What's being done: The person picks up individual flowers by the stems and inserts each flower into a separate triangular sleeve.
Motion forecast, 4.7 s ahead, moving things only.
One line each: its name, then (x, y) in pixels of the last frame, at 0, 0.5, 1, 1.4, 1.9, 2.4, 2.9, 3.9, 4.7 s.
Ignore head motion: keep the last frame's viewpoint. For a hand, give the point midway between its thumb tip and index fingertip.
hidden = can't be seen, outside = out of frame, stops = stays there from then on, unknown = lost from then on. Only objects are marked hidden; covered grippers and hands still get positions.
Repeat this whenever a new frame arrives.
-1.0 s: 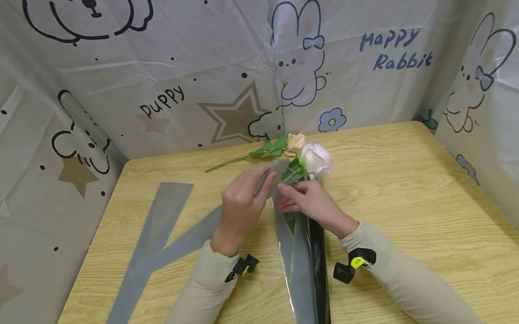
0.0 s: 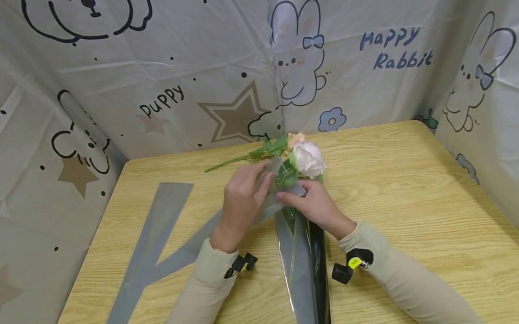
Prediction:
pale pink rose: (307, 160) (303, 166) (304, 170) (300, 165) (294, 162) (297, 163) (296, 164) (293, 168) (287, 175)
gray triangular flower sleeve: (204, 238) (203, 242) (199, 242) (193, 246) (190, 245) (191, 244) (192, 242) (198, 241) (206, 228)
left hand: (266, 168) (266, 170) (263, 170) (256, 166) (251, 164) (252, 164) (255, 165) (266, 171) (268, 172)
right hand: (272, 193) (269, 199) (272, 200) (274, 195) (298, 170) (309, 150) (304, 154) (301, 159) (293, 168)

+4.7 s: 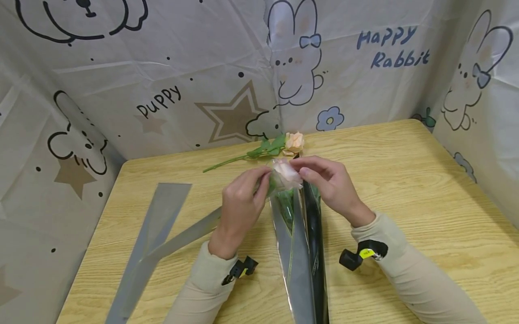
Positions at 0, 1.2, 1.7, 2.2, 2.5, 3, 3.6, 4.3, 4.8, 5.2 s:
pale pink rose: (285, 175) (282, 177) (278, 188) (277, 192) (277, 191) (278, 192) (278, 193) (279, 195) (280, 197) (280, 200)
left hand: (265, 172) (267, 173) (268, 175) (268, 175) (267, 174) (268, 176) (270, 176) (271, 178) stops
right hand: (290, 167) (285, 173) (278, 181) (277, 184) (279, 182) (279, 181) (278, 184) stops

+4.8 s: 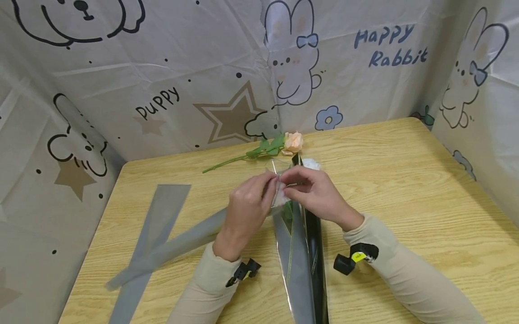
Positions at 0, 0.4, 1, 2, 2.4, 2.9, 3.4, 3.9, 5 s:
pale pink rose: (278, 197) (279, 199) (277, 206) (273, 211) (273, 204) (274, 200) (276, 194) (288, 183) (300, 158)
gray triangular flower sleeve: (205, 231) (207, 228) (209, 228) (207, 225) (204, 226) (204, 224) (206, 223) (211, 222) (262, 226)
left hand: (270, 178) (272, 180) (273, 180) (269, 177) (265, 176) (263, 174) (266, 170) (277, 162) (278, 177)
right hand: (276, 185) (276, 186) (276, 193) (278, 200) (281, 192) (287, 178) (273, 194) (272, 182) (303, 150)

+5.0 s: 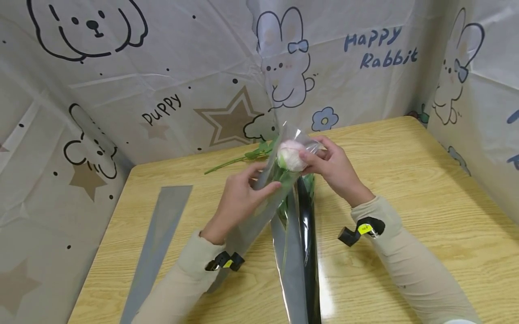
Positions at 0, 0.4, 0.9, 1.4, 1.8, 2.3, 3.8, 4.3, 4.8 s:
pale pink rose: (290, 157) (263, 143) (243, 167) (239, 168) (235, 166) (250, 177) (254, 180) stops
gray triangular flower sleeve: (254, 220) (254, 214) (266, 235) (262, 236) (259, 235) (265, 243) stops
gray triangular flower sleeve: (155, 242) (155, 242) (155, 242) (155, 242) (155, 242) (155, 242) (155, 242) (155, 242) (151, 211)
left hand: (271, 175) (251, 167) (239, 184) (234, 185) (230, 184) (240, 191) (188, 183) (171, 185) (173, 188)
right hand: (295, 149) (297, 145) (296, 150) (295, 153) (293, 154) (294, 155) (291, 160) (289, 167) (289, 170)

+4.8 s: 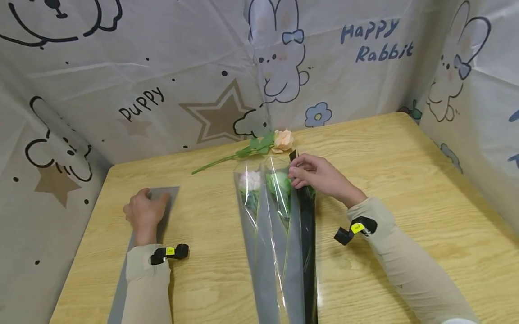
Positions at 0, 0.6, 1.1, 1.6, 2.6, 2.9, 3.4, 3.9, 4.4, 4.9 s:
gray triangular flower sleeve: (133, 243) (132, 243) (131, 244) (133, 243) (146, 264) (150, 258) (169, 254) (187, 248) (192, 243) (193, 239)
left hand: (157, 190) (157, 195) (162, 194) (165, 189) (194, 179) (208, 178) (237, 182) (260, 193) (265, 197) (266, 196)
right hand: (284, 169) (283, 169) (282, 171) (283, 171) (281, 172) (280, 174) (273, 184) (267, 188) (268, 194) (268, 195)

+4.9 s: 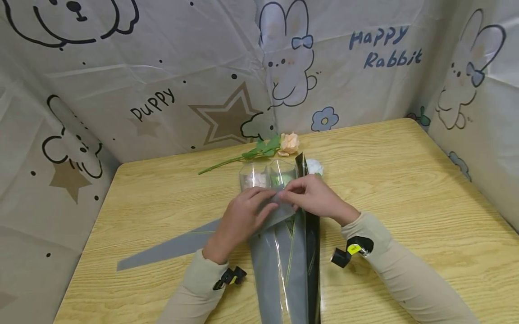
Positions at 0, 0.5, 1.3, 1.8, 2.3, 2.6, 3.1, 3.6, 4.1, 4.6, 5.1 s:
gray triangular flower sleeve: (200, 237) (208, 228) (209, 223) (209, 221) (210, 223) (209, 223) (208, 224) (206, 219) stops
left hand: (272, 198) (274, 197) (272, 196) (272, 194) (271, 195) (270, 194) (266, 191) stops
right hand: (273, 197) (274, 195) (274, 196) (273, 197) (274, 197) (275, 196) (277, 192) (278, 189) stops

